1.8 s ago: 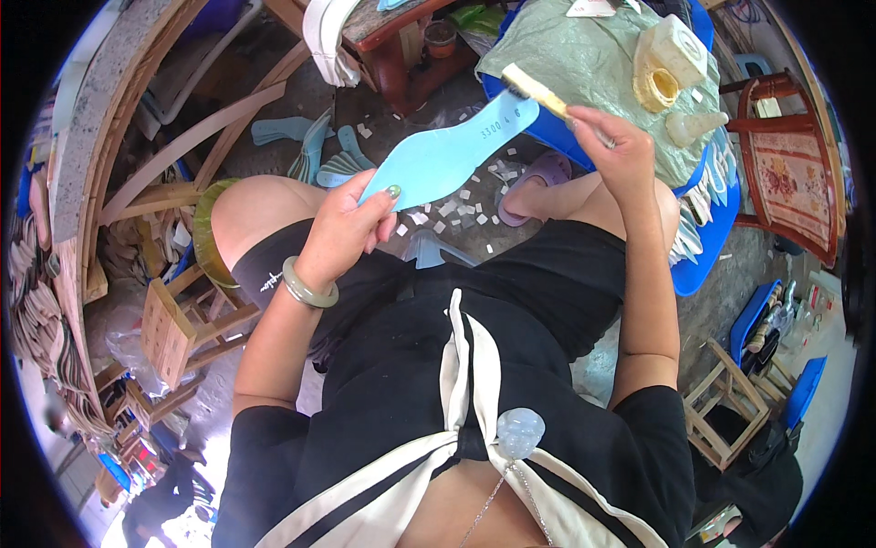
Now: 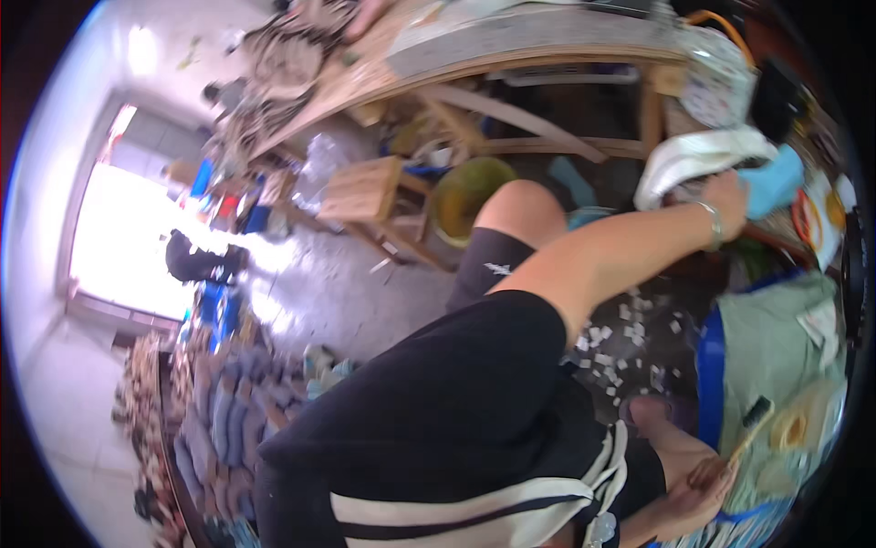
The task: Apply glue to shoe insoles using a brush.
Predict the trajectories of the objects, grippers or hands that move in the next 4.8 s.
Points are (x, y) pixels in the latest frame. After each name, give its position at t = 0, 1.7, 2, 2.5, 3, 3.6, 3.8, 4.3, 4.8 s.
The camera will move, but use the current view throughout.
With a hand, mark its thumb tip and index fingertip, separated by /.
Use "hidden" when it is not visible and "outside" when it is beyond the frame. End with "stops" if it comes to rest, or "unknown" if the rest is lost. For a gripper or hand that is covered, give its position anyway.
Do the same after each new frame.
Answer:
glue brush with pale yellow handle: (745, 436) hidden hidden hidden hidden hidden hidden hidden (783, 470)
light blue insole with white and olive underside: (769, 184) (674, 303) (522, 217) (528, 215) (530, 214) (529, 215) (529, 215) (590, 241) (719, 371)
left hand: (740, 217)/(738, 186) (626, 309)/(627, 314) (495, 246)/(503, 249) (503, 240)/(510, 245) (503, 237)/(513, 242) (503, 237)/(512, 244) (503, 237)/(512, 244) (548, 265)/(559, 263) (679, 369)/(689, 370)
right hand: (727, 470)/(734, 452) (791, 449)/(787, 456) (782, 366)/(781, 369) (777, 352)/(777, 353) (777, 349)/(779, 347) (786, 358)/(790, 353) (793, 370)/(798, 365) (801, 460)/(807, 454) (779, 491)/(780, 490)

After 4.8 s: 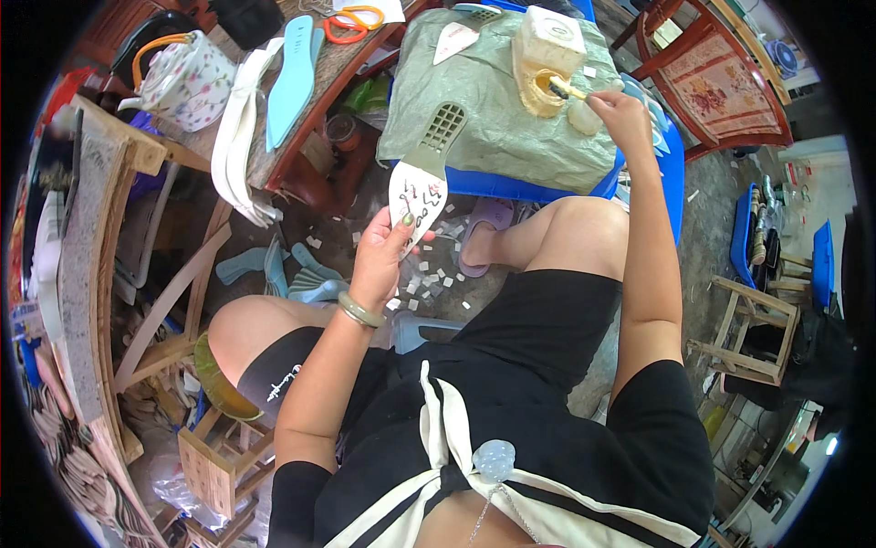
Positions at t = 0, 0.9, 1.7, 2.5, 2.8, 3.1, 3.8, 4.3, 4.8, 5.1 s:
glue brush with pale yellow handle: (572, 92) (563, 95) hidden hidden hidden hidden (579, 67) (575, 86) (460, 175) (488, 140)
light blue insole with white and olive underside: (426, 171) (441, 161) (444, 158) (443, 140) (438, 143) (442, 146) (431, 143) (436, 157) stops
left hand: (408, 218)/(415, 206) (432, 200)/(438, 190) (447, 182)/(453, 174) (443, 170)/(444, 154) (438, 176)/(440, 160) (442, 178)/(446, 164) (407, 188)/(410, 173) (416, 195)/(421, 187) (410, 187)/(417, 185) (408, 187)/(416, 185)
right hand: (593, 97)/(594, 95) (577, 98)/(579, 97) (601, 99)/(595, 93) (475, 70)/(464, 76) (472, 67)/(459, 72) (487, 63)/(473, 68) (586, 87)/(580, 82) (588, 101)/(579, 101) (501, 189)/(494, 178) (508, 155)/(506, 148)

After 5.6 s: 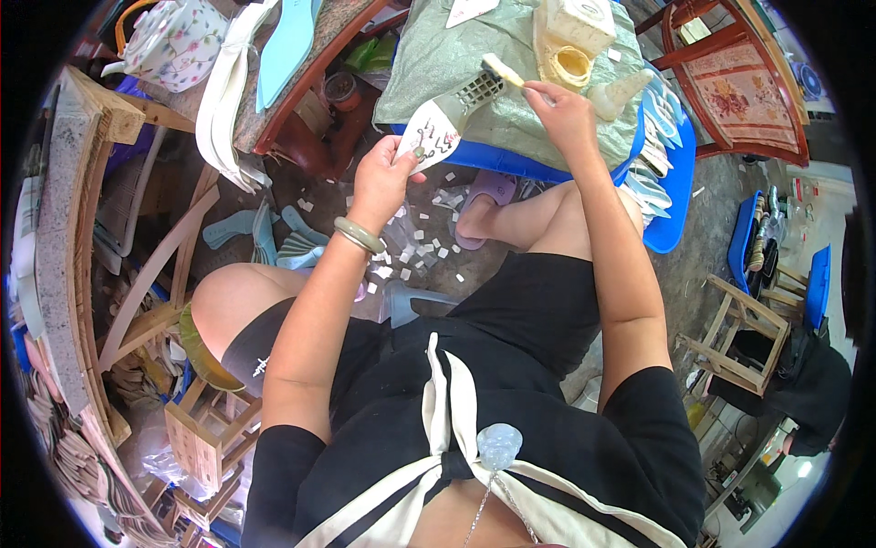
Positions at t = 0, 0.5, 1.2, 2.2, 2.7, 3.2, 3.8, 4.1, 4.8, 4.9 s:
glue brush with pale yellow handle: (513, 78) (478, 124) (531, 69) (431, 69) (172, 139) (215, 100) (216, 93) (218, 100) (288, 117) (297, 118)
light blue insole with white and olive underside: (446, 116) (453, 128) (437, 112) (346, 160) (214, 285) (239, 244) (241, 239) (253, 233) (265, 213) (249, 204)
left hand: (416, 151)/(418, 146) (424, 166)/(412, 167) (400, 151)/(405, 142) (335, 204)/(334, 202) (244, 322)/(247, 311) (279, 293)/(269, 275) (278, 292)/(289, 284) (286, 284)/(293, 279) (294, 268)/(298, 266) (281, 267)/(293, 265)
right hand: (530, 91)/(531, 86) (508, 135)/(506, 126) (554, 82)/(552, 76) (482, 108)/(464, 79) (221, 126)/(208, 117) (259, 92)/(255, 103) (270, 84)/(274, 99) (268, 90)/(276, 104) (340, 117)/(319, 104) (365, 119)/(341, 107)

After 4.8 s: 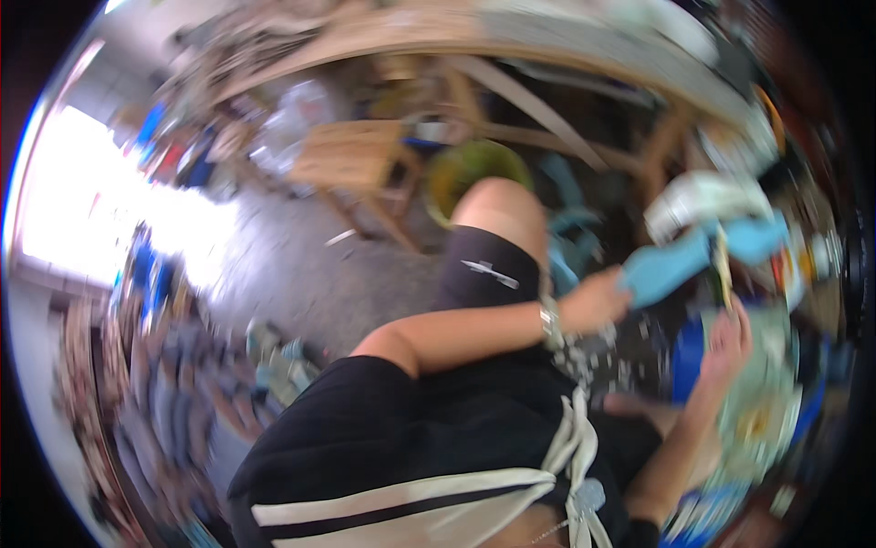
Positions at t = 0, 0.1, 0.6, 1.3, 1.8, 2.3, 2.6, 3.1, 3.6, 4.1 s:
glue brush with pale yellow handle: (724, 274) (727, 284) (694, 339) (725, 335) (704, 337) (661, 324) (710, 331) (689, 334) (696, 337) (762, 360)
light blue insole with white and olive underside: (667, 267) (677, 257) (696, 276) (674, 305) (659, 319) (669, 322) (658, 311) (687, 286) (715, 276) (776, 252)
left hand: (627, 296)/(623, 296) (636, 289)/(631, 296) (661, 294)/(659, 302) (633, 305)/(623, 310) (619, 314)/(614, 321) (630, 322)/(621, 326) (621, 307)/(616, 315) (652, 292)/(648, 301) (681, 279)/(676, 288) (752, 256)/(747, 258)
right hand: (730, 316)/(732, 295) (733, 334)/(735, 314) (700, 375)/(706, 363) (726, 369)/(730, 358) (712, 367)/(714, 357) (672, 359)/(675, 348) (711, 361)/(714, 350) (692, 371)/(696, 358) (703, 375)/(706, 362) (750, 400)/(755, 387)

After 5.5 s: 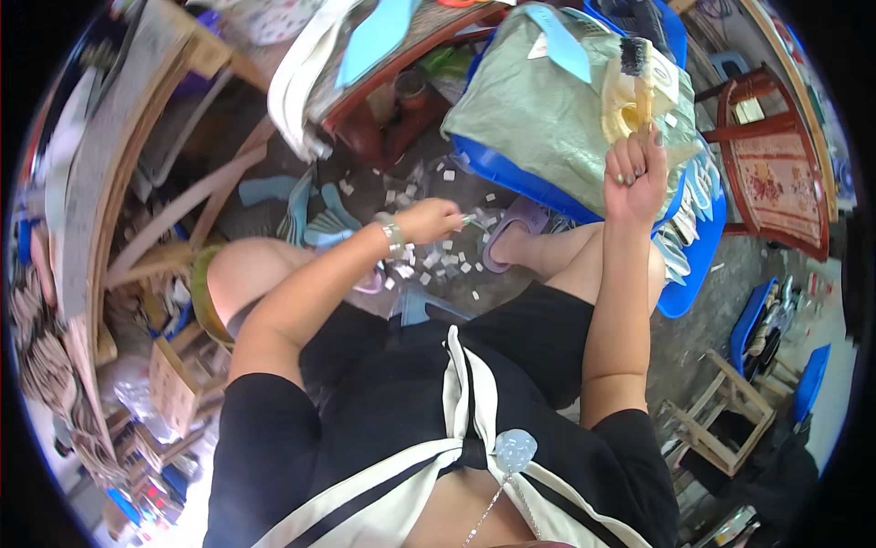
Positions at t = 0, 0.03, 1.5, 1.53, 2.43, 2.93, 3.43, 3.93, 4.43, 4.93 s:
glue brush with pale yellow handle: (642, 90) (637, 89) (503, 73) (510, 71) (734, 115) (684, 63) (591, 55) (580, 70) (607, 57) (642, 43)
light blue insole with white and olive underside: hidden hidden (586, 50) (586, 50) (586, 50) (586, 50) (586, 50) (567, 71) (568, 66) (640, 24)
left hand: (471, 213)/(460, 222) (449, 230)/(439, 236) (403, 36)/outside (402, 37)/outside outside outside outside outside outside outside
right hand: (660, 138)/(644, 122) (656, 133)/(640, 121) (549, 93)/(527, 83) (550, 89)/(528, 79) (751, 138)/(729, 115) (684, 74)/(679, 74) (604, 68)/(603, 66) (575, 70)/(578, 72) (574, 72)/(575, 71) (643, 42)/(643, 35)

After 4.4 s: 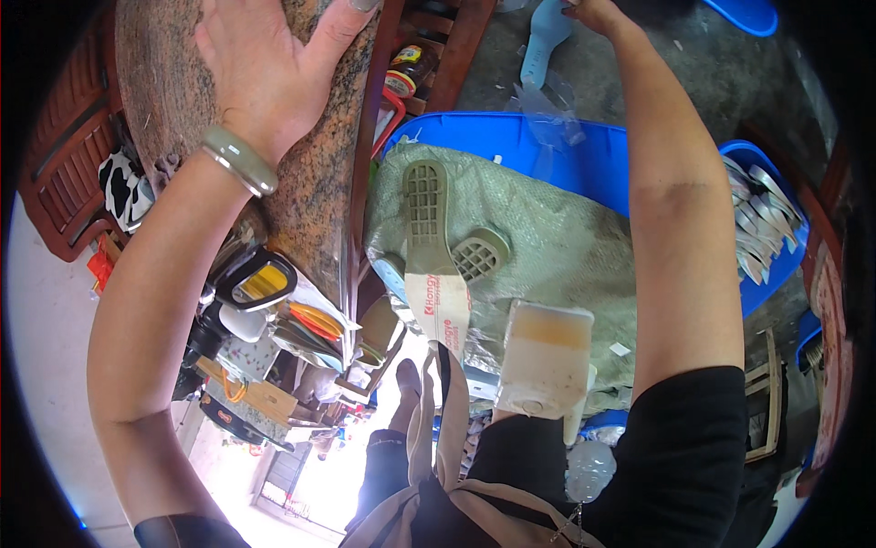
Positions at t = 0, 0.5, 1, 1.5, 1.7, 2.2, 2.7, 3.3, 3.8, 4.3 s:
glue brush with pale yellow handle: (609, 13) (672, 44) hidden outside outside outside (398, 524) (398, 466) (443, 466) (446, 488)
light blue insole with white and olive underside: (546, 38) (646, 71) (387, 547) (334, 490) (331, 459) (341, 463) (381, 489) (397, 477) (412, 482) (410, 495)
light blue insole with white and olive underside: (394, 278) (394, 278) (394, 278) (394, 278) (394, 278) (394, 278) (394, 278) (423, 299) (395, 339) (432, 336)
left hand: outside outside (305, 360)/(241, 308) (374, 417)/(361, 381) (409, 368)/(423, 365) (428, 324)/(429, 302) (423, 358)/(421, 349) (458, 344)/(442, 341) (402, 366)/(404, 361) (449, 348)/(456, 330)
right hand: (567, 17)/(569, 12) (673, 43)/(674, 12) unknown

